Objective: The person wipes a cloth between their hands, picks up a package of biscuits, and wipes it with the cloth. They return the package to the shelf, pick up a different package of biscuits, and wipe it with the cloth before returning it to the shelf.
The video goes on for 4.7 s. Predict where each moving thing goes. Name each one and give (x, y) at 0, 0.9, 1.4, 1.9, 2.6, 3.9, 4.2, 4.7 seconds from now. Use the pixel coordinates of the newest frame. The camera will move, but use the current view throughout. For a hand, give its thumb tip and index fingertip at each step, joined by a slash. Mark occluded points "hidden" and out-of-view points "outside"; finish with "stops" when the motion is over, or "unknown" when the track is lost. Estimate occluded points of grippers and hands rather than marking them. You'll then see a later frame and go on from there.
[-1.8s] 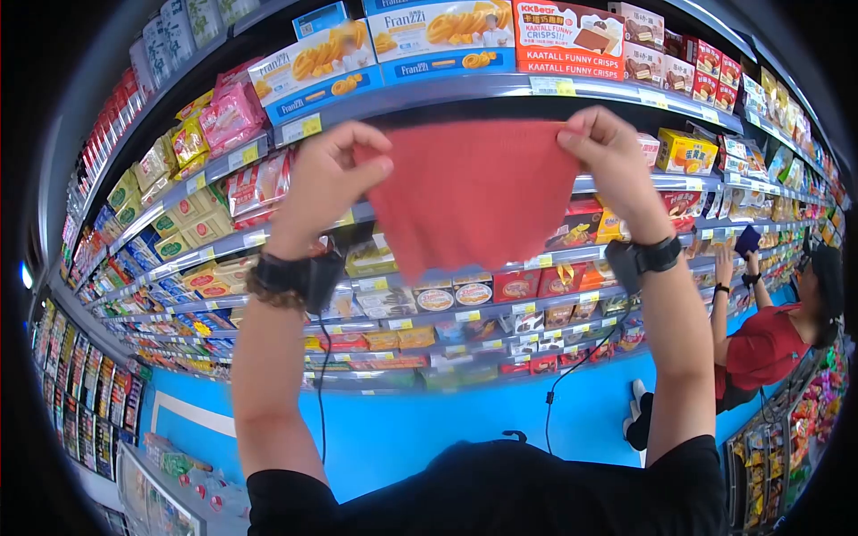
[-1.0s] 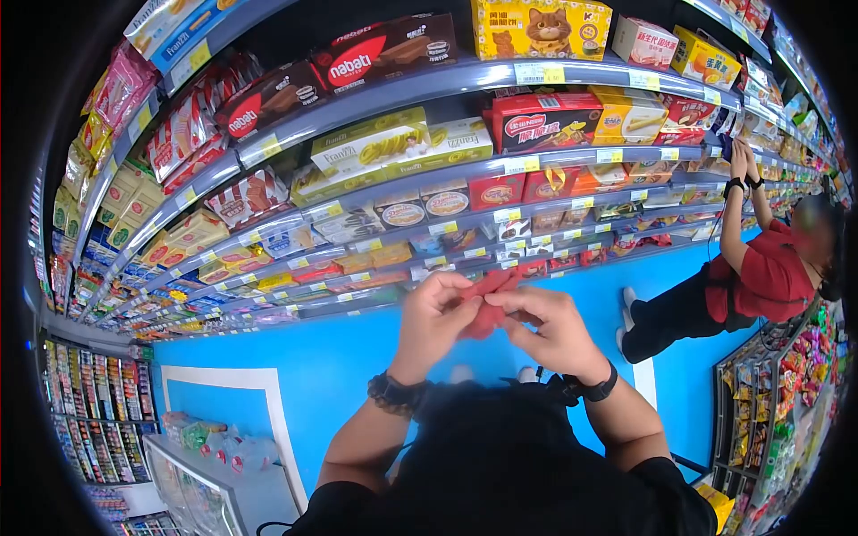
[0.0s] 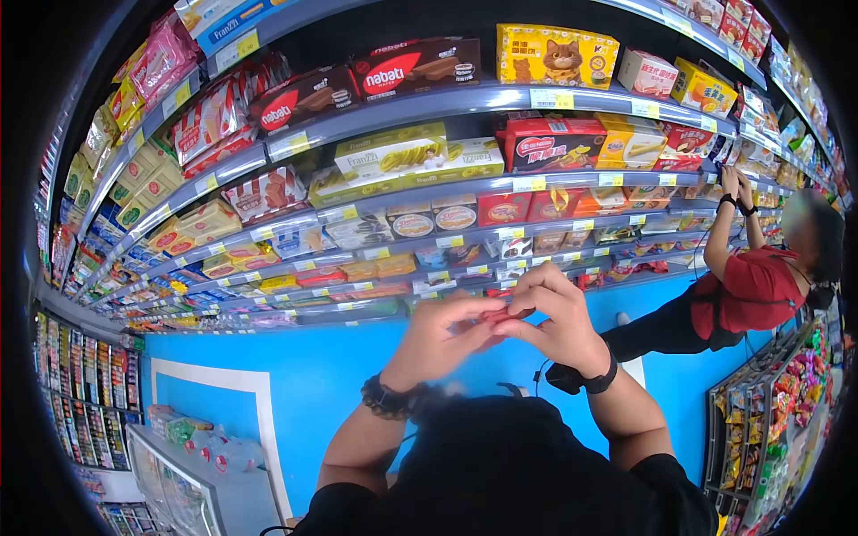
red cloth: (497, 319) (478, 322) (507, 308) (537, 314) (593, 331) (466, 333) (412, 304) (406, 300)
left hand: (492, 329)/(500, 302) (440, 300)/(462, 269) (487, 332)/(497, 325) (523, 333)/(514, 293) (589, 324)/(579, 315) (458, 326)/(457, 303) (402, 300)/(403, 288) (391, 286)/(391, 275)
right hand: (499, 332)/(513, 308) (512, 285)/(497, 287) (542, 285)/(518, 275) (559, 327)/(570, 284) (611, 327)/(608, 303) (480, 319)/(467, 304) (451, 272)/(430, 272) (423, 295)/(418, 279)

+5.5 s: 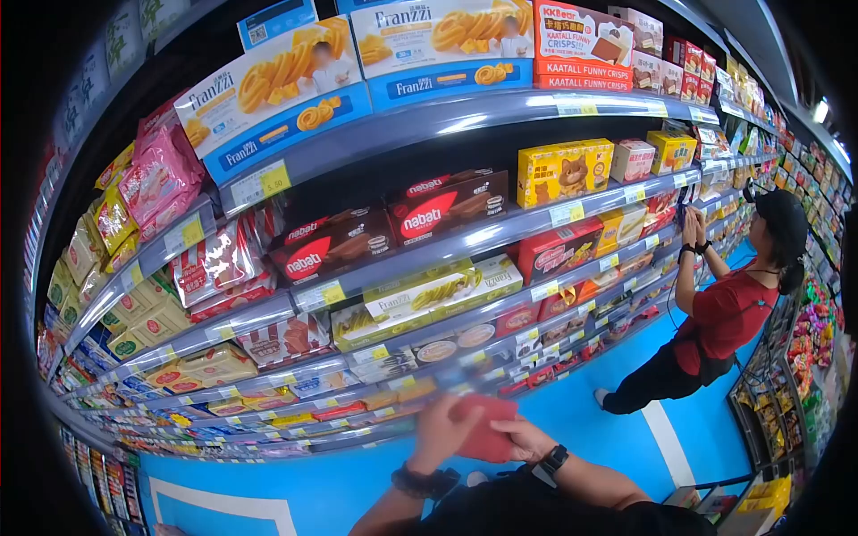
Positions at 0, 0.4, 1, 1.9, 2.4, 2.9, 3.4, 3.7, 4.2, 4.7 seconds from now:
red cloth: (485, 427) (489, 426) (551, 373) (588, 329) (595, 326) (577, 334) (561, 346) (530, 362) (430, 432) (477, 459)
left hand: (479, 410)/(467, 401) (478, 403)/(467, 402) (541, 350)/(534, 349) (620, 237)/(618, 224) (615, 266)/(615, 263) (555, 314)/(559, 330) (538, 328)/(538, 342) (537, 349)/(529, 353) (554, 447)/(546, 445) (598, 515)/(586, 510)
right hand: (493, 421)/(477, 408) (496, 419)/(481, 408) (554, 368)/(537, 362) (590, 313)/(565, 314) (593, 316)/(573, 313) (582, 326)/(563, 325) (565, 337)/(547, 337) (518, 359)/(503, 358) (435, 434)/(430, 433) (480, 464)/(482, 464)

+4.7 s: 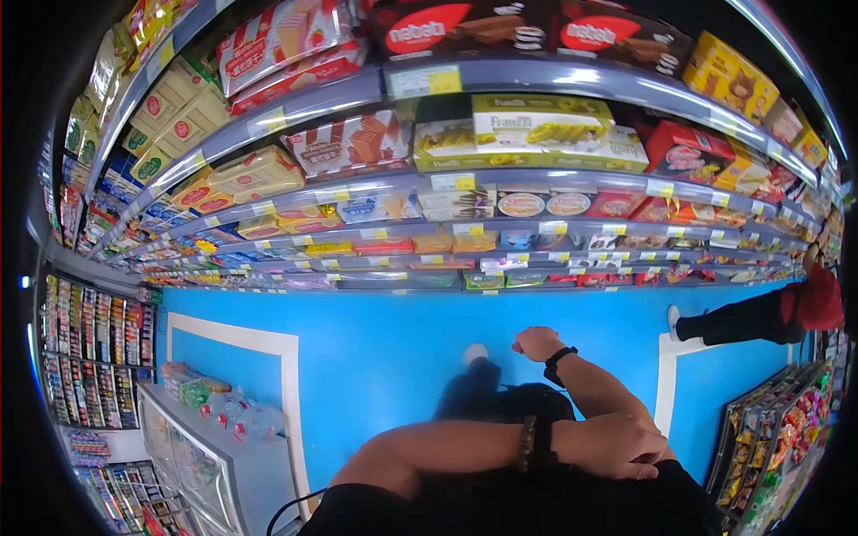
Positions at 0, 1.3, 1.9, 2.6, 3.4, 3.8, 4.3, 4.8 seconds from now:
red cloth: (519, 344) (613, 374) (588, 403) (596, 427) (532, 420) (525, 415) (522, 403) (457, 301)
red biscuit package: (383, 247) (383, 247) (383, 247) (383, 247) hidden hidden (383, 244) (407, 277)
left hand: (652, 474)/(640, 461) outside/(637, 533) (640, 531)/(640, 523) (461, 394)/(459, 387) (386, 257)/(379, 248) (381, 254)/(377, 256) (367, 251)/(370, 244) (409, 298)/(412, 270)
right hand: (521, 351)/(522, 352) (620, 377)/(615, 379) (597, 403)/(592, 402) (594, 424)/(597, 424) (540, 424)/(537, 412) (532, 417)/(530, 408) (532, 406)/(528, 394) (461, 303)/(470, 284)

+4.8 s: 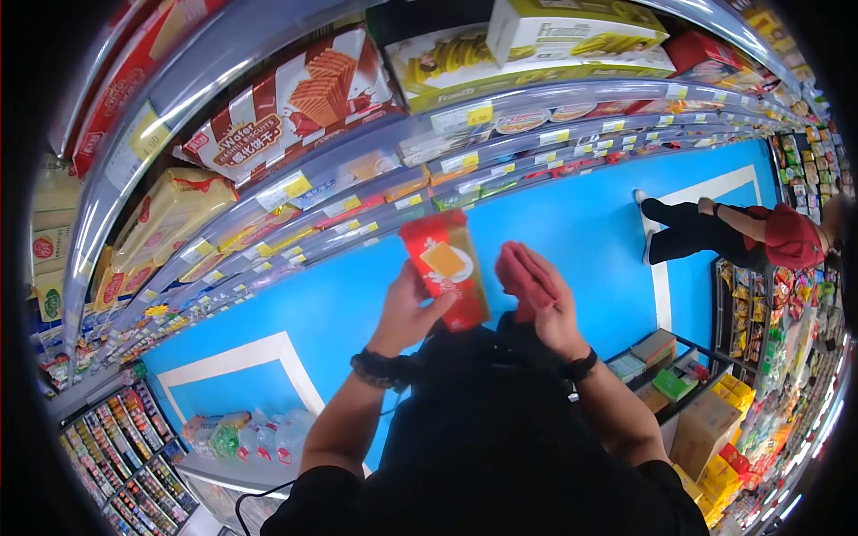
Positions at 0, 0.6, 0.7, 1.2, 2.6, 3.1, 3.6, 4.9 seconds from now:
red cloth: (523, 279) (611, 252) (629, 264) (707, 240) (724, 221) (711, 243) (683, 289) (730, 226)
red biscuit package: (445, 268) (561, 236) (600, 228) (693, 223) (718, 268) (705, 276) (701, 232) (709, 253)
left hand: (454, 291)/(437, 250) (561, 273)/(518, 206) (592, 264)/(553, 196) (678, 250)/(653, 196) (690, 254)/(674, 210) (677, 266)/(655, 222) (653, 247)/(658, 207) (700, 274)/(665, 220)
right hand: (537, 284)/(526, 249) (624, 302)/(605, 201) (640, 309)/(622, 215) (718, 277)/(699, 204) (706, 283)/(733, 231) (704, 299)/(718, 260) (677, 338)/(690, 331) (720, 257)/(737, 206)

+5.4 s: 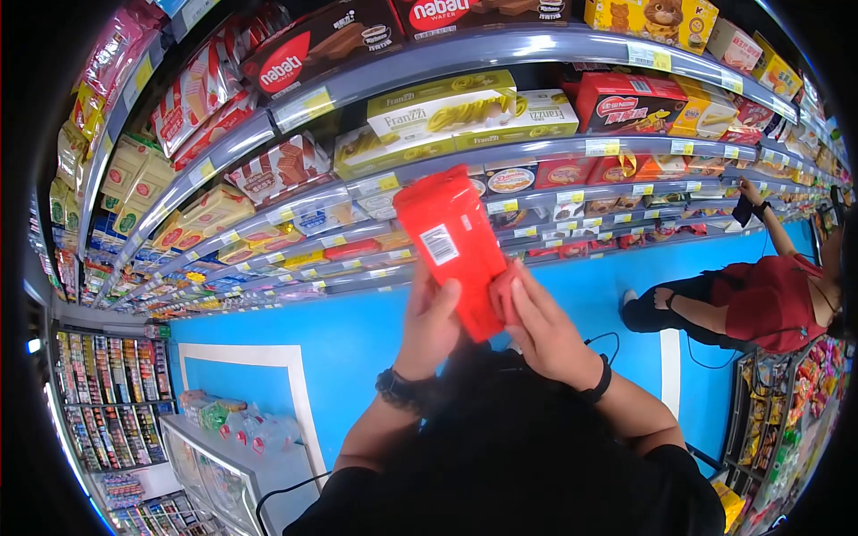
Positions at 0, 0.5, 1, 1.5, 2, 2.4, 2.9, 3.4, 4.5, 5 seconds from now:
red cloth: (505, 295) (502, 289) (499, 238) (499, 280) (544, 252) (548, 270) (583, 257) (491, 282) (345, 305) (435, 357)
red biscuit package: (453, 252) (469, 247) (484, 279) (421, 239) (444, 254) (437, 262) (524, 268) (453, 307) (323, 328) (339, 266)
left hand: (453, 282)/(441, 234) (445, 276)/(497, 245) (469, 289)/(486, 258) (386, 268)/(438, 224) (467, 278)/(451, 235) (496, 287)/(476, 253) (513, 299)/(489, 235) (459, 330)/(448, 284) (316, 336)/(322, 319) (339, 275)/(336, 256)
right hand: (507, 329)/(506, 281) (501, 345)/(484, 313) (486, 315)/(476, 259) (488, 337)/(491, 294) (559, 262)/(543, 225) (576, 258)/(560, 238) (603, 264)/(580, 227) (485, 301)/(488, 257) (332, 318)/(347, 298) (432, 346)/(446, 339)

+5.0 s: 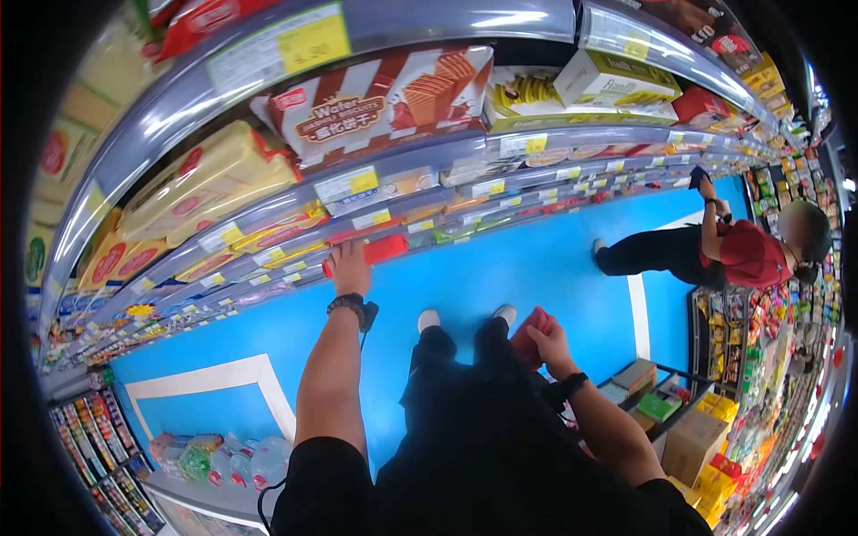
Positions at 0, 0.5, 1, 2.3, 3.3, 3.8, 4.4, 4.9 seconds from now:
red cloth: (532, 338) (556, 368) (555, 359) hidden (550, 362) stops
left hand: (369, 264)/(363, 241) (359, 235)/(354, 241) (355, 233)/(351, 238) (352, 236)/(347, 238) (338, 252)/(320, 243) (327, 251)/(315, 244) (328, 253)/(316, 247) (317, 267)/(307, 247)
right hand: (530, 328)/(535, 316) (555, 362)/(563, 352) (553, 357)/(564, 343) unknown

